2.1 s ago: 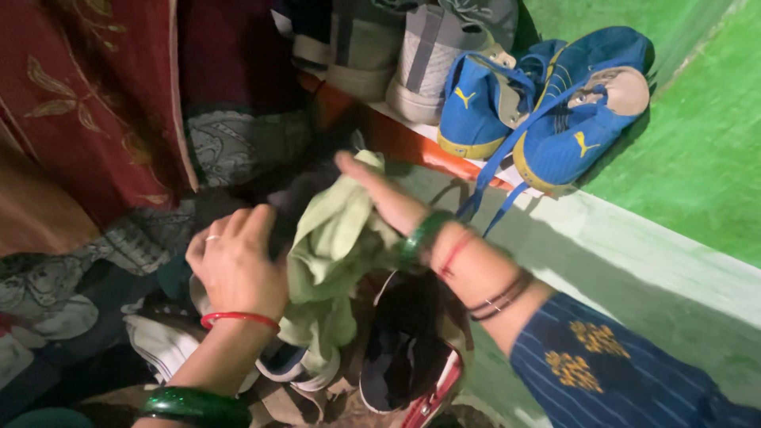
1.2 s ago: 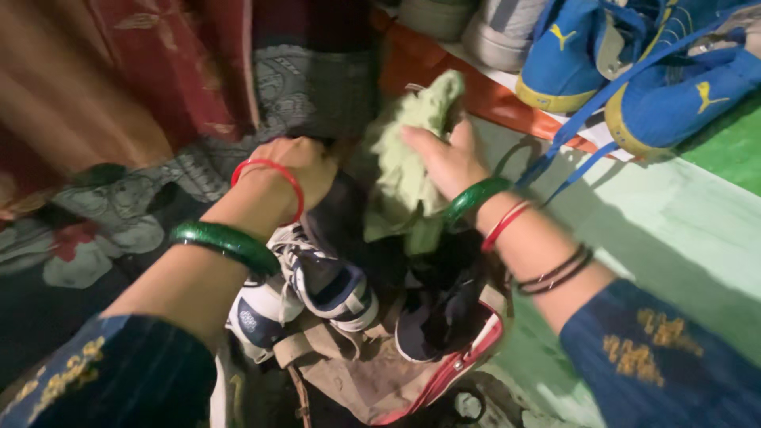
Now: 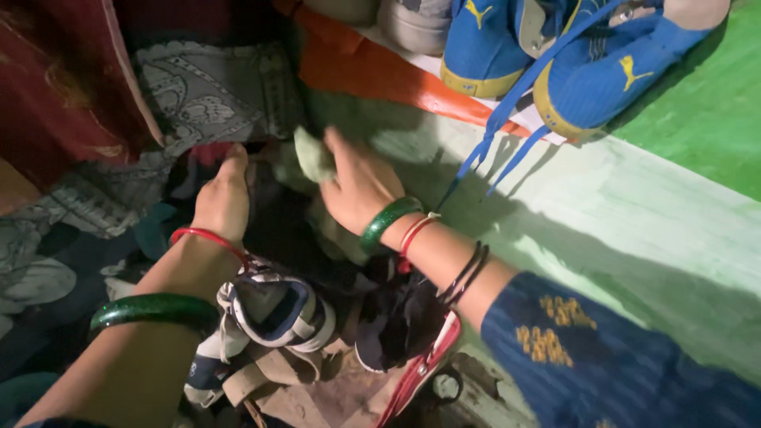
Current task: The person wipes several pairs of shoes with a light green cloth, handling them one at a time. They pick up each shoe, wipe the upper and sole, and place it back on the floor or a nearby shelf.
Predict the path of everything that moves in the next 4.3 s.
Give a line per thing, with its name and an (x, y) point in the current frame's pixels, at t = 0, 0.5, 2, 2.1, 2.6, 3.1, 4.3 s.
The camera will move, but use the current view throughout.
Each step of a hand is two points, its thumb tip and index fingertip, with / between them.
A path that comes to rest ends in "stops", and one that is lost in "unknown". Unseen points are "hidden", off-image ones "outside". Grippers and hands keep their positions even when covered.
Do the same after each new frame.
light green cloth: (319, 184) (337, 198) (290, 211) (307, 249) (278, 227) (248, 149) (304, 228)
black lace-up shoe: (285, 226) (298, 234) (274, 192) (280, 198) (279, 219) (277, 238) (252, 205)
left hand: (237, 147)/(256, 174) (254, 147)/(269, 162) (252, 147)/(272, 149) (247, 145)/(257, 161) (259, 150)/(286, 158) (235, 159)/(252, 166) (244, 234)/(238, 171)
right hand: (322, 175)/(328, 125) (332, 188)/(342, 161) (288, 243)/(290, 197) (306, 287)/(279, 251) (279, 268)/(269, 233) (297, 200)/(262, 139) (288, 275)/(268, 241)

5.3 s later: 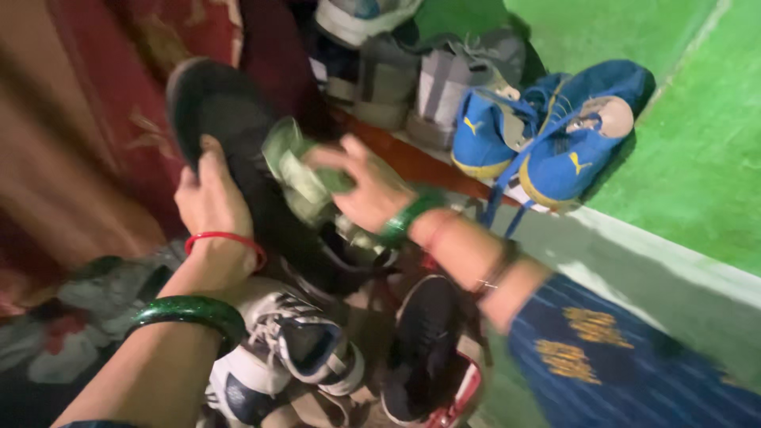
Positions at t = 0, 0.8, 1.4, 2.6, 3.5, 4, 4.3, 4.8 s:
light green cloth: (303, 176) (332, 186) (279, 105) (252, 21) (463, 139) (510, 78) (447, 35) outside
black lace-up shoe: (262, 178) (164, 55) outside (184, 4) outside outside outside outside
left hand: (204, 136)/(216, 151) outside outside outside outside outside outside outside
right hand: (330, 191)/(308, 169) (372, 184)/(363, 184) (332, 156)/(321, 146) (288, 40)/outside (442, 98)/outside outside outside outside

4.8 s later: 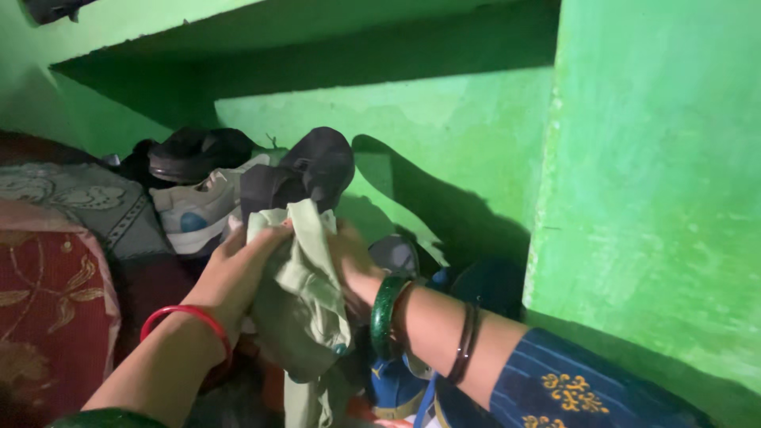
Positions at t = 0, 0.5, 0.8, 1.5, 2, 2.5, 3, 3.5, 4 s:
light green cloth: (303, 291) (282, 300) (235, 296) (242, 303) (263, 315) (217, 321) outside outside outside
black lace-up shoe: (303, 178) (259, 167) (234, 164) (224, 176) (229, 185) (187, 215) hidden hidden hidden
left hand: (287, 216)/(281, 225) (234, 187)/(214, 192) (192, 171)/(160, 172) (206, 198)/(139, 180) (229, 222)/(176, 197) (153, 244)/(220, 256) outside outside unknown
right hand: (307, 225)/(302, 229) (260, 214)/(279, 199) (215, 210)/(249, 215) (241, 226)/(255, 229) (266, 223)/(258, 190) (200, 234)/(238, 222) outside outside outside

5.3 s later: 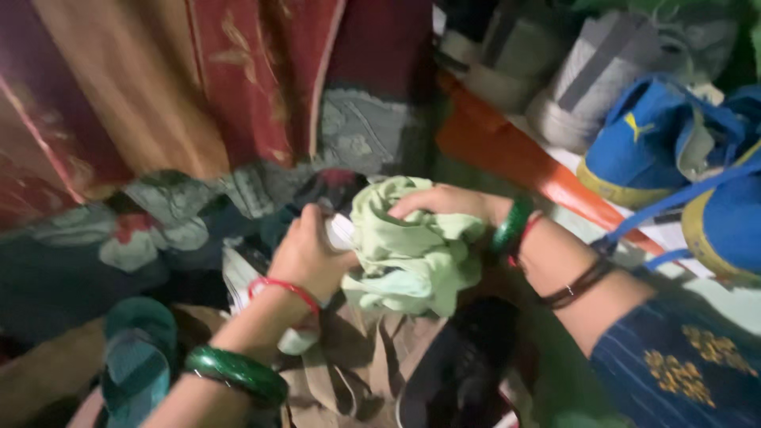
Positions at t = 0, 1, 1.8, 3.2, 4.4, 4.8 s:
light green cloth: (410, 247) (478, 278) (503, 311) (481, 273) (419, 243) (413, 249)
white and navy sneaker: (339, 235) (332, 301) (343, 285) (358, 304) (363, 250) (380, 230)
left hand: (364, 253)/(324, 205) (308, 244)/(292, 233) (317, 279)/(311, 234) (337, 312)/(311, 256) (333, 211)/(308, 204) (371, 182)/(332, 186)
right hand: (394, 212)/(369, 212) (460, 358)/(446, 315) (462, 317)/(451, 304) (450, 236)/(465, 206) (410, 252)/(414, 223) (416, 269)/(418, 230)

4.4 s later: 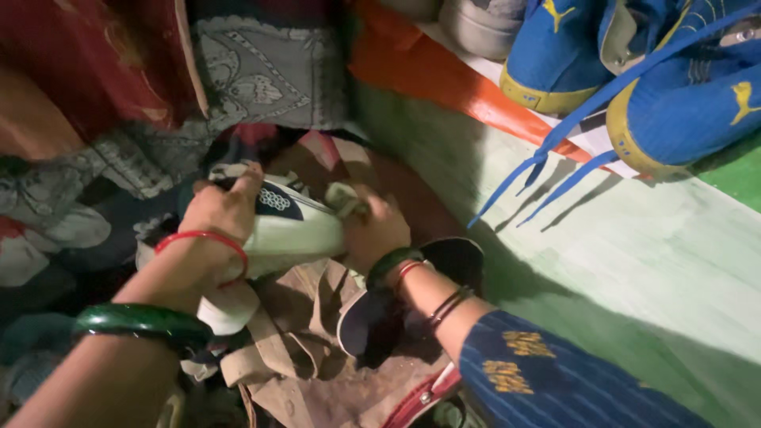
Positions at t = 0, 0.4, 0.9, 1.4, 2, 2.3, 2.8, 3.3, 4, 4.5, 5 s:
light green cloth: (345, 200) (335, 211) (350, 211) (377, 261) (341, 216) (361, 263) (393, 261) (423, 112) (375, 112) (371, 135) (371, 120)
white and navy sneaker: (283, 220) (293, 197) (300, 194) (308, 199) (300, 203) (307, 214) (326, 229) (347, 205) (327, 168) (336, 173) (343, 174)
left hand: (245, 179)/(214, 176) (279, 136)/(237, 148) (283, 142)/(228, 149) (288, 149)/(240, 153) (291, 162)/(226, 138) (303, 180)/(258, 178) (291, 255)/(315, 164) (365, 213)/(363, 162) (348, 206)/(280, 105) (357, 222)/(299, 106) (354, 212)/(304, 104)
right hand: (336, 212)/(334, 178) (343, 231)/(334, 188) (358, 231)/(342, 198) (378, 217)/(384, 200) (337, 219)/(329, 183) (360, 240)/(364, 197) (396, 228)/(394, 194) (418, 109)/(424, 42) (363, 108)/(380, 78) (356, 106)/(363, 121) (365, 132)/(368, 142)

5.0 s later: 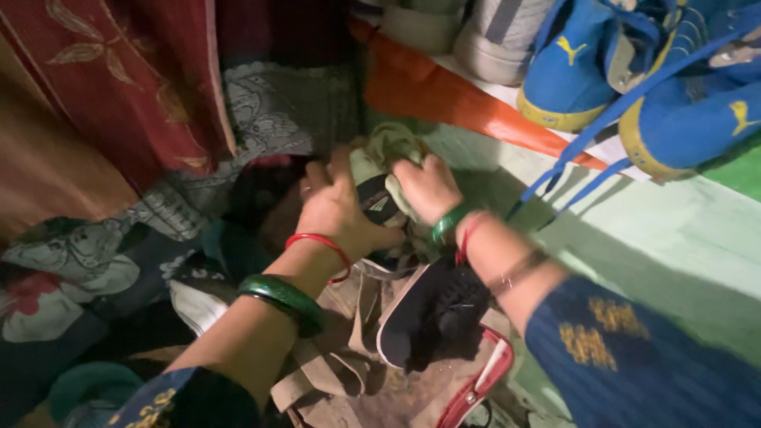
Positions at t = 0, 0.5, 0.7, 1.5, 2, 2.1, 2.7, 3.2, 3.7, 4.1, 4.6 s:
light green cloth: (395, 155) (369, 155) (362, 155) (369, 209) (387, 230) (417, 241) (394, 247) (365, 210) (369, 274) (421, 301) (464, 227)
white and navy sneaker: (378, 208) (366, 215) (356, 220) (349, 236) (352, 219) (352, 222) (344, 242) (333, 242) (300, 306) (344, 258) (374, 171)
left hand: (391, 242)/(338, 148) (385, 246)/(323, 149) (375, 247)/(320, 153) (379, 255)/(330, 155) (366, 255)/(316, 164) (370, 267)/(313, 168) (368, 292)/(308, 194) (357, 293)/(292, 196) (325, 306)/(281, 237) (292, 274)/(273, 245) (335, 302)/(303, 201)
right hand: (391, 167)/(392, 174) (376, 163)/(380, 153) (368, 180)/(370, 164) (387, 247)/(365, 213) (419, 268)/(390, 252) (440, 259)/(420, 238) (373, 191)/(378, 204) (358, 208)/(361, 203) (364, 249)/(365, 229) (433, 219)/(425, 228) (397, 205)/(404, 181)

